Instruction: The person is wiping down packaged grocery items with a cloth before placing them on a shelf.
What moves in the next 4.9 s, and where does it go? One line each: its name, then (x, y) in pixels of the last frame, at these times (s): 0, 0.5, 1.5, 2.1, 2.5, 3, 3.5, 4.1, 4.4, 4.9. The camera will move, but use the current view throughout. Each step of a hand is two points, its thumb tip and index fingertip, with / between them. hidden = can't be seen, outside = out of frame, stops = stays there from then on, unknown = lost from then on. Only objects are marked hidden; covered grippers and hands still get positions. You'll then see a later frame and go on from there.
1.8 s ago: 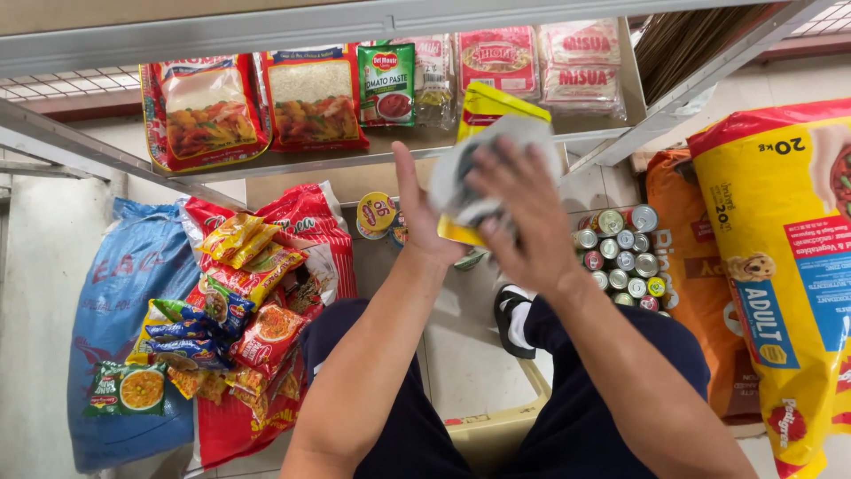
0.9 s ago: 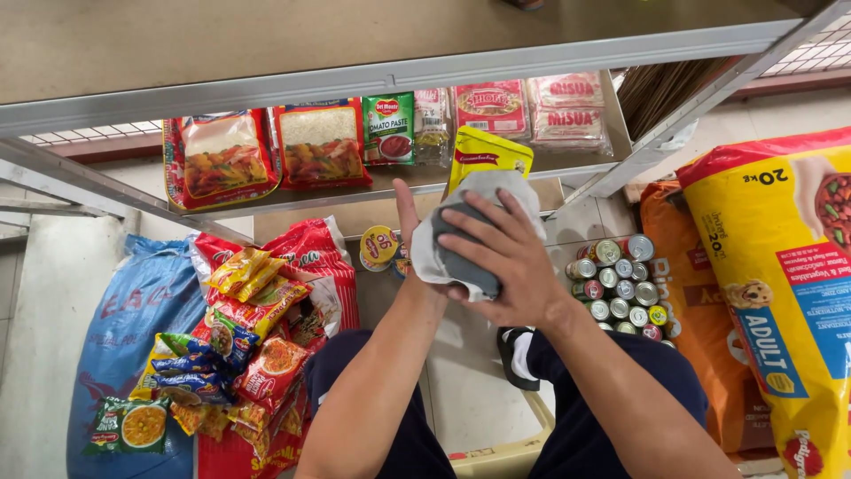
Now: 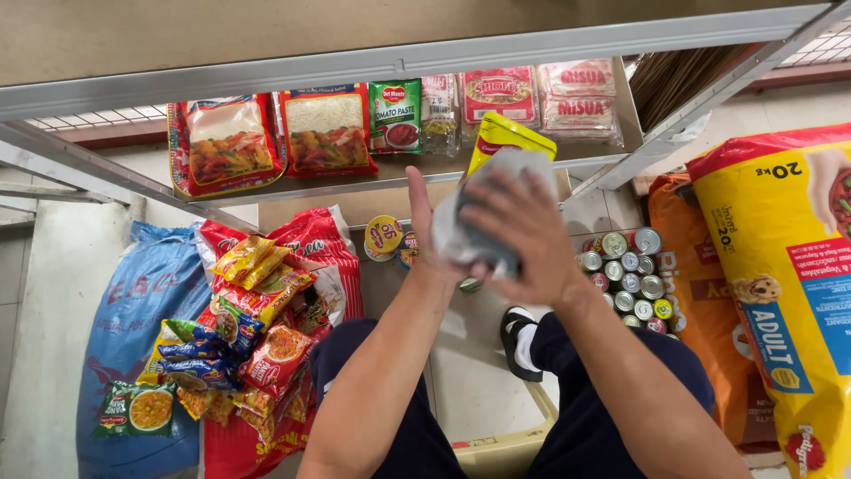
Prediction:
yellow Minola oil pouch: (500, 190) (502, 200) (498, 196) (503, 199) (477, 187) (478, 184) (479, 187) (498, 200) (496, 201) (503, 203)
gray and white cloth: (489, 216) (534, 175) (519, 178) (516, 196) (487, 216) (497, 194) (491, 210) (528, 162) (515, 176) (530, 173)
left hand: (408, 174)/(482, 172) (405, 180)/(485, 166) (393, 181)/(485, 163) (401, 183)/(487, 165) (378, 190)/(460, 158) (374, 183)/(461, 153) (374, 184)/(470, 158) (400, 184)/(490, 165) (401, 186)/(489, 170) (405, 187)/(495, 175)
right hand: (470, 273)/(461, 211) (497, 222)/(496, 164) (499, 225)/(487, 169) (498, 223)/(509, 168) (456, 280)/(473, 202) (506, 230)/(481, 186) (496, 265)/(466, 222) (514, 208)/(493, 172) (503, 228)/(479, 200) (509, 219)/(483, 194)

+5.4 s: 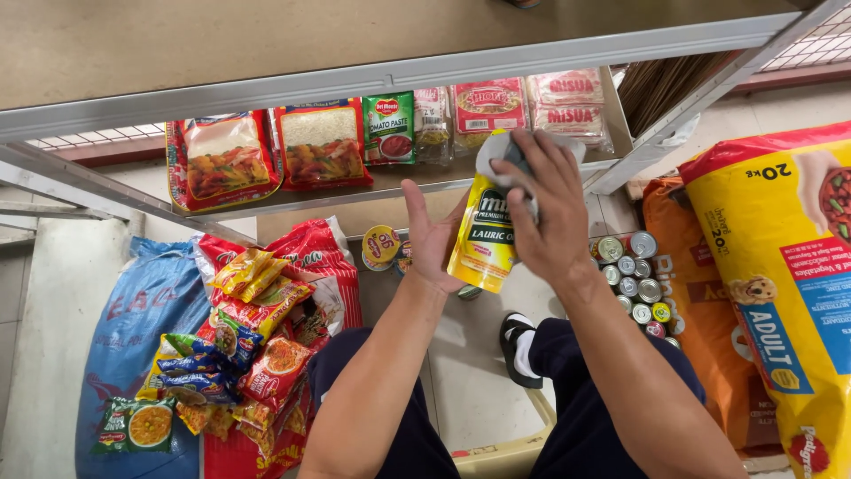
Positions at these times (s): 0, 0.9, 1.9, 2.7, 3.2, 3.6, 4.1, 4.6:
yellow Minola oil pouch: (495, 213) (489, 201) (486, 197) (451, 184) (477, 199) (488, 199) stops
gray and white cloth: (525, 168) (490, 207) (482, 215) (465, 248) (495, 198) (480, 226) (491, 203) (502, 195)
left hand: (403, 192)/(493, 179) (389, 187)/(478, 171) (381, 185)/(475, 166) (355, 200)/(441, 167) (373, 192)/(473, 166) (389, 186)/(479, 179) (393, 190)/(474, 176) (389, 188)/(480, 168)
right hand: (509, 198)/(485, 166) (478, 265)/(453, 234) (477, 274)/(449, 244) (486, 300)/(443, 265) (504, 242)/(472, 207) (479, 285)/(446, 251) (495, 255)/(463, 232) (503, 252)/(469, 227)

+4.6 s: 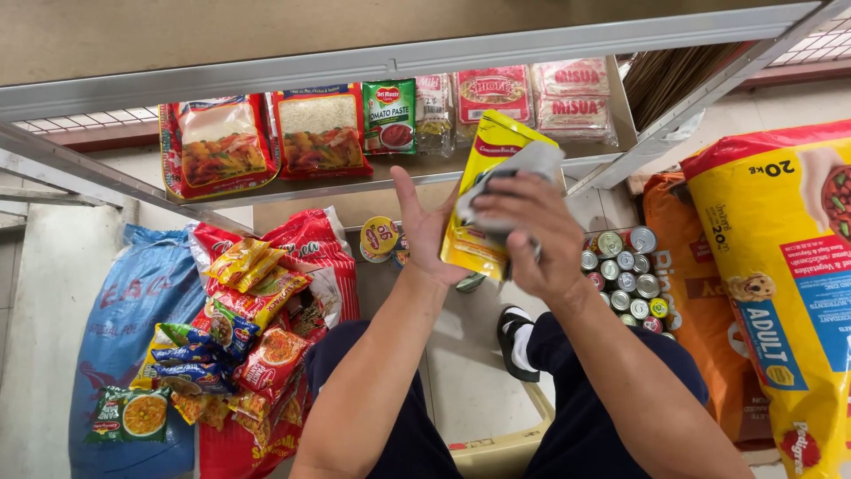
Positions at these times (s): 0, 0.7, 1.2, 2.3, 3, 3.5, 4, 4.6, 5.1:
yellow Minola oil pouch: (496, 197) (497, 192) (495, 191) (495, 200) (500, 197) (495, 199) (497, 199) (493, 202) (511, 218)
gray and white cloth: (509, 190) (499, 215) (493, 203) (526, 174) (511, 192) (523, 174) (525, 173) (523, 166) (555, 159)
left hand: (392, 180)/(486, 161) (391, 179)/(478, 162) (391, 173)/(480, 157) (401, 181)/(485, 167) (395, 176)/(489, 159) (399, 182)/(490, 168) (403, 181)/(497, 168) (401, 182)/(489, 169) (413, 189)/(510, 183)
right hand: (510, 249)/(474, 222) (489, 275)/(461, 254) (494, 256)/(464, 237) (511, 224)/(480, 185) (517, 243)/(479, 216) (515, 232)/(478, 197) (518, 219)/(484, 198) (519, 210)/(482, 173) (544, 199)/(513, 162)

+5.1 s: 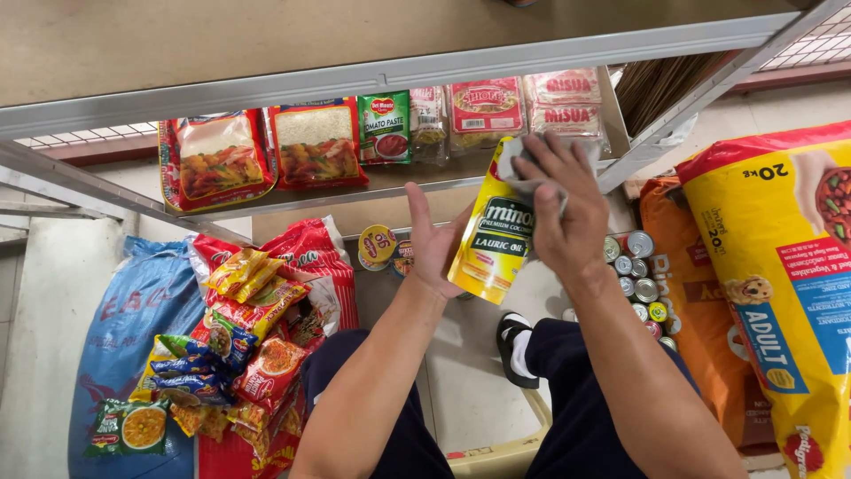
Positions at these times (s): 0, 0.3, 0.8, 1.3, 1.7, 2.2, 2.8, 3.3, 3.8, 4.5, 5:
yellow Minola oil pouch: (503, 222) (497, 205) (482, 197) (477, 189) (474, 199) (494, 214) (479, 206) (492, 204) (528, 219) (512, 223) (493, 205)
gray and white cloth: (543, 164) (480, 233) (470, 231) (468, 221) (526, 180) (580, 166) (507, 180) (578, 163) (531, 261) (636, 179) (522, 180)
left hand: (406, 195)/(501, 188) (398, 182)/(485, 187) (390, 177)/(478, 176) (390, 175)/(470, 175) (379, 183)/(471, 167) (394, 189)/(485, 183) (395, 182)/(483, 178) (391, 189)/(479, 175) (525, 223)/(518, 169) (490, 212)/(502, 203) (394, 177)/(476, 172)
right hand: (532, 203)/(502, 167) (456, 297)/(436, 253) (448, 283)/(423, 248) (460, 279)/(431, 252) (536, 235)/(502, 187) (578, 183)/(547, 165) (476, 234)/(462, 192) (583, 141)/(568, 156) (562, 192)/(534, 195) (712, 194)/(677, 164) (501, 242)/(476, 198)

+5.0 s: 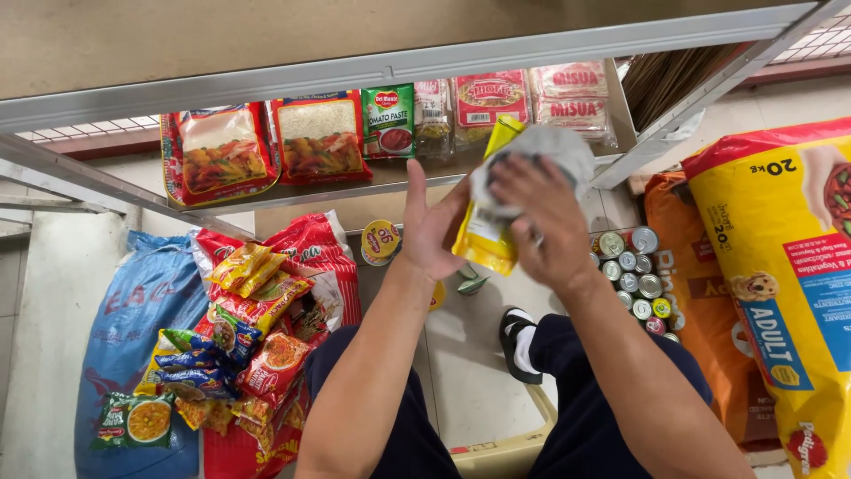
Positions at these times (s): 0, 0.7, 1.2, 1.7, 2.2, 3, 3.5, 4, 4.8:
yellow Minola oil pouch: (501, 197) (495, 200) (499, 202) (493, 207) (485, 198) (489, 198) (490, 201) (482, 197) (483, 195)
gray and white cloth: (532, 170) (503, 210) (555, 146) (547, 153) (530, 167) (540, 144) (541, 147) (533, 158) (506, 182)
left hand: (402, 168)/(484, 164) (401, 180)/(485, 164) (398, 179)/(488, 166) (390, 181)/(490, 166) (381, 180)/(476, 165) (392, 173)/(494, 165) (392, 177)/(491, 170) (383, 173)/(480, 164) (382, 172)/(480, 169)
right hand: (511, 234)/(485, 189) (488, 268)/(460, 224) (569, 211)/(547, 150) (548, 199)/(516, 155) (527, 216)/(493, 174) (524, 188)/(497, 147) (527, 197)/(502, 158) (527, 207)/(502, 164) (476, 239)/(453, 210)

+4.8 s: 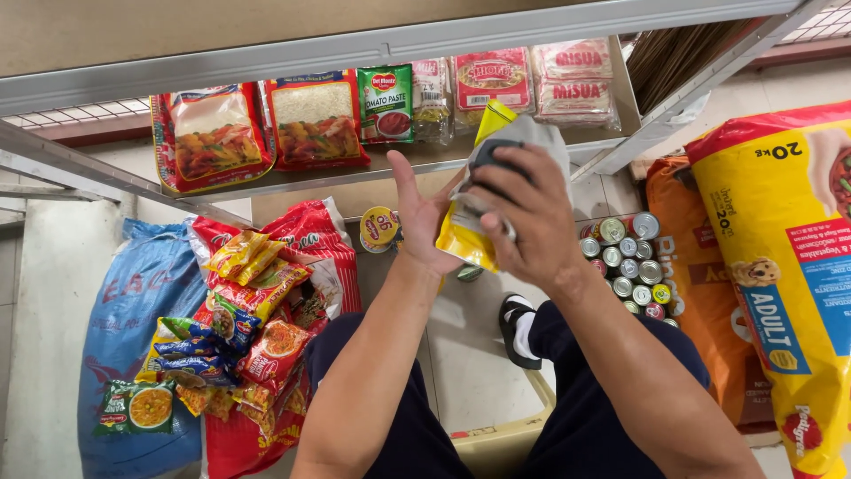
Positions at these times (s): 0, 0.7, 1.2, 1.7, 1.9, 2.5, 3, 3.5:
yellow Minola oil pouch: (488, 186) (473, 178) (470, 175) (482, 188) (500, 183) (488, 186) (510, 217) (479, 150)
gray and white cloth: (512, 173) (572, 164) (493, 229) (567, 151) (491, 223) (535, 180) (579, 193) (617, 178)
left hand: (381, 162)/(484, 159) (371, 173)/(467, 152) (369, 174)/(464, 152) (381, 172)/(473, 157) (390, 167)/(478, 157) (418, 170)/(480, 148) (537, 214)/(493, 165) (483, 158)/(465, 115)
right hand: (481, 234)/(456, 202) (595, 221)/(563, 186) (506, 291)/(477, 242) (597, 210)/(549, 161) (473, 291)/(440, 241) (547, 167)/(512, 170) (641, 154)/(596, 148) (690, 146)/(649, 140)

